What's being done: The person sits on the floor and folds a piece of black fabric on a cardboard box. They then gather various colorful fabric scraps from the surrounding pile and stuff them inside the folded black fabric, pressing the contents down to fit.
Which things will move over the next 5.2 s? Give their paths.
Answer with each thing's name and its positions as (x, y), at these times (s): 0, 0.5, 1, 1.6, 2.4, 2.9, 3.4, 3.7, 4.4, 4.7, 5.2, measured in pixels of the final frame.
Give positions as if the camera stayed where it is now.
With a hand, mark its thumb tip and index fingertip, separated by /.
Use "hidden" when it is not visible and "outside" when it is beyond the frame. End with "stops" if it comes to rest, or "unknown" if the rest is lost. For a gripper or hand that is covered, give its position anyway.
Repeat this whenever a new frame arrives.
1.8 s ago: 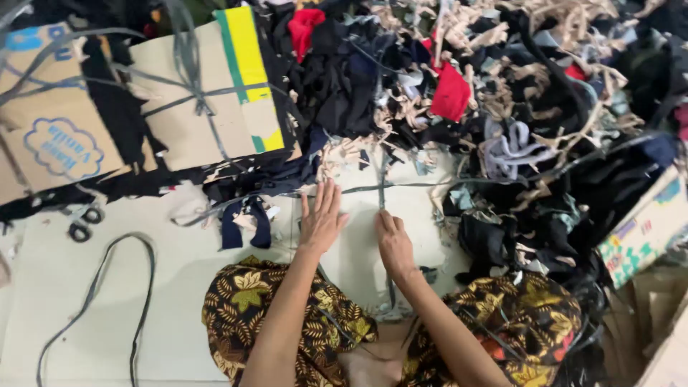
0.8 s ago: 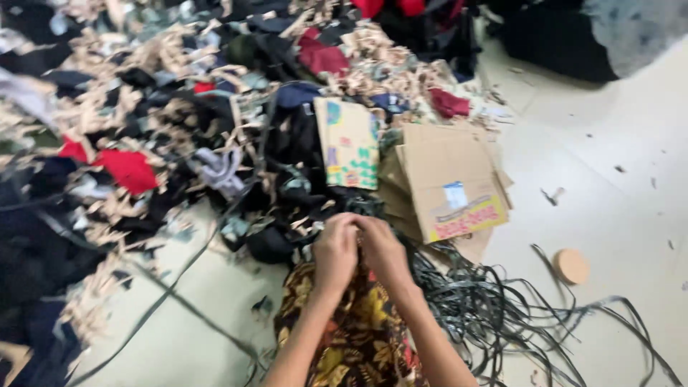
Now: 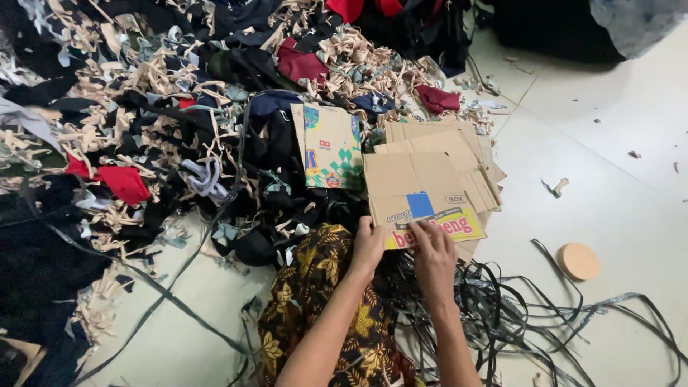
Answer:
beng-beng cardboard piece: (423, 197) (286, 264) (147, 316) (147, 316) (167, 301) (104, 328) stops
black fabric strip with thin tail: (254, 245) (254, 245) (254, 245) (254, 245) (251, 213) (194, 183) (95, 284) (103, 292) (1, 306) (17, 290) (81, 303)
left hand: (381, 227)/(381, 219) (199, 312)/(231, 271) (103, 337)/(103, 329) (130, 331)/(113, 327) (175, 309)/(165, 295) (169, 275)/(170, 264) (99, 287)/(123, 263) (73, 306)/(88, 286) (69, 317)/(59, 307) (73, 311)/(54, 320) (39, 376)/(87, 358)
right hand: (418, 247)/(411, 226) (372, 257)/(393, 250) (178, 237)/(181, 225) (189, 309)/(161, 292) (265, 205)/(265, 195) (238, 118)/(241, 121) (130, 232)/(114, 211) (197, 223)/(199, 225) (12, 267)/outside (61, 267)/(62, 252) (102, 301)/(85, 311)

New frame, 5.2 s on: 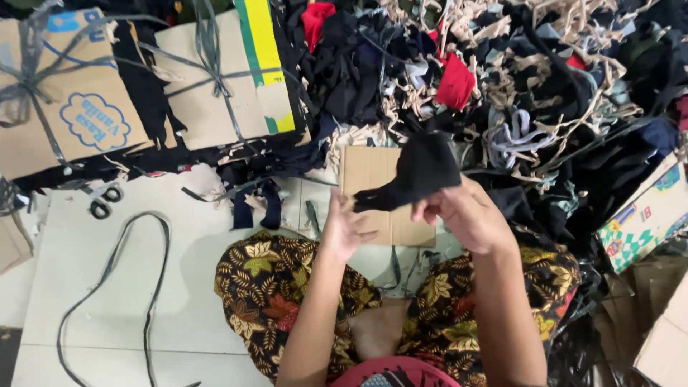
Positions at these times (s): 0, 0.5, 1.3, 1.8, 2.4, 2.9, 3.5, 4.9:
black fabric strip with thin tail: (419, 172) (411, 204) (397, 193) (402, 176) (403, 166) (412, 164) (401, 165) (388, 168)
left hand: (336, 183)/(352, 195) (359, 188)/(354, 187) (348, 177)/(347, 182) (350, 172)/(341, 175) (347, 167)/(351, 139) (361, 167)/(365, 151) (383, 203)/(380, 200) (340, 199)/(343, 192)
right hand: (443, 189)/(428, 184) (465, 227)/(461, 215) (455, 182)/(453, 182) (461, 164)/(462, 173) (459, 166)/(466, 164) (455, 177)/(473, 159) (440, 211)/(441, 200) (405, 218)/(404, 211)

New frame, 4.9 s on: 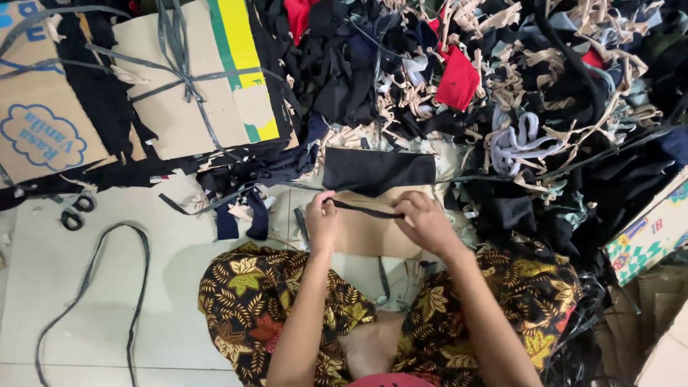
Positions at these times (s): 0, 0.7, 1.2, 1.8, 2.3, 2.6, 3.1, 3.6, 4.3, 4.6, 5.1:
tapered black fabric strip: hidden (502, 210) (502, 210) (502, 210) (501, 213) (483, 208) (388, 209) (387, 224) (384, 227) (379, 221) (386, 219)
left hand: (328, 201)/(332, 193) (326, 191)/(321, 189) (384, 213)/(386, 185) (390, 216)/(393, 188) (465, 218)/(463, 219) (467, 197)/(466, 198) (338, 182)/(343, 180) (344, 221)/(327, 218) (343, 224)/(346, 197) (328, 228)/(332, 197) (358, 225)/(349, 197)
right hand: (397, 222)/(397, 215) (422, 190)/(432, 187) (404, 191)/(400, 171) (410, 191)/(400, 181) (508, 220)/(516, 207) (477, 243)/(483, 230) (466, 247)/(476, 237) (443, 240)/(442, 235) (428, 231)/(434, 226) (417, 214)/(422, 207) (461, 208)/(467, 205)

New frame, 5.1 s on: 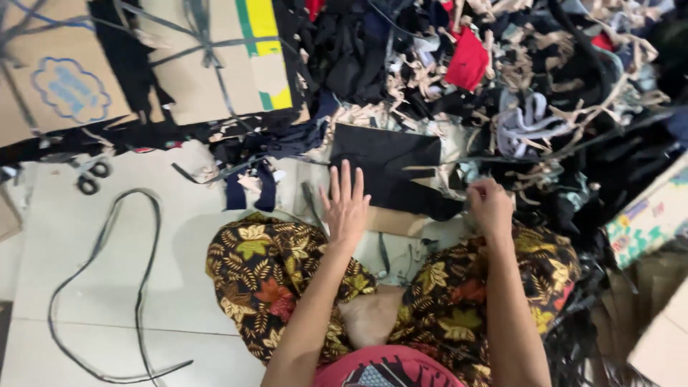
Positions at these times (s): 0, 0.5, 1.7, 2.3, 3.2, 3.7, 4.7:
tapered black fabric strip: (396, 193) (400, 194) (387, 189) (384, 186) (371, 185) stops
left hand: (368, 199)/(360, 170) (387, 211)/(378, 181) (399, 217)/(380, 180) (395, 224)/(380, 181) (401, 214)/(382, 179) (401, 217)/(385, 184) (401, 227)/(378, 179)
right hand: (469, 190)/(475, 186) (447, 207)/(456, 200) (457, 180)/(455, 176) (431, 182)/(431, 177) (463, 192)/(457, 176) (517, 171)/(524, 161) (441, 184)/(437, 175)

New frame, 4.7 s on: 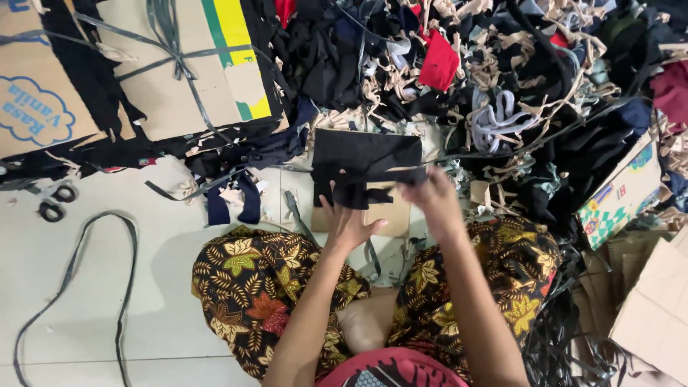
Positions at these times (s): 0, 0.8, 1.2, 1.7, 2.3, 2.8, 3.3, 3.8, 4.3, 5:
tapered black fabric strip: (355, 191) (357, 189) (380, 192) (379, 179) (378, 185) (365, 207) (371, 177) (362, 146) (367, 201) (366, 216)
left hand: (386, 226)/(359, 180) (388, 235)/(364, 192) (386, 224)/(356, 177) (395, 212)/(369, 173) (334, 194)/(318, 191) (312, 219)/(305, 212) (325, 201)/(318, 162) (302, 192)/(296, 147) (319, 220)/(320, 188) (327, 234)/(335, 198)
right hand: (422, 180)/(417, 171) (376, 183)/(375, 173) (440, 183)/(435, 189) (415, 177)/(419, 172) (421, 194)/(427, 190) (421, 213)/(426, 201) (414, 167)/(408, 159) (419, 124)/(399, 119) (422, 204)/(438, 185) (404, 228)/(408, 225)

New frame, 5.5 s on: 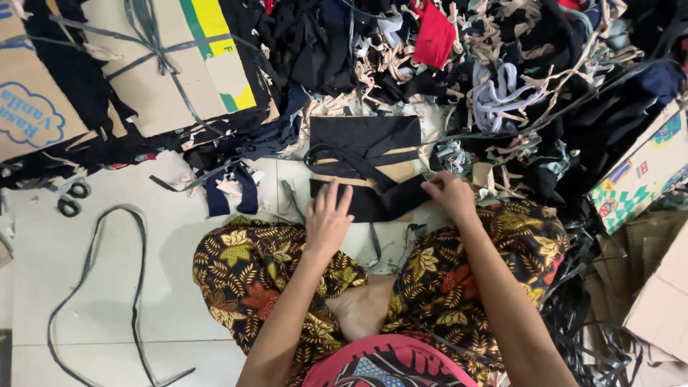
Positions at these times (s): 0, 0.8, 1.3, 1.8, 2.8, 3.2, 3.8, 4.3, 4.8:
tapered black fabric strip: (371, 201) (380, 199) (380, 202) (378, 202) (360, 202) (358, 201) (358, 202) (354, 202) (368, 200)
left hand: (351, 218)/(350, 188) (372, 186)/(375, 174) (380, 169)/(383, 174) (368, 165)/(370, 166) (318, 158)/(311, 152) (314, 151)/(310, 154) (321, 180)/(318, 178) (325, 177)/(327, 168) (320, 179)/(319, 181)
right hand: (422, 186)/(430, 182) (427, 191)/(429, 187) (427, 200)/(418, 186) (420, 205)/(420, 189) (368, 168)/(372, 158) (378, 171)/(379, 164) (367, 168)/(361, 155) (353, 178)/(348, 174) (389, 174)/(390, 171)

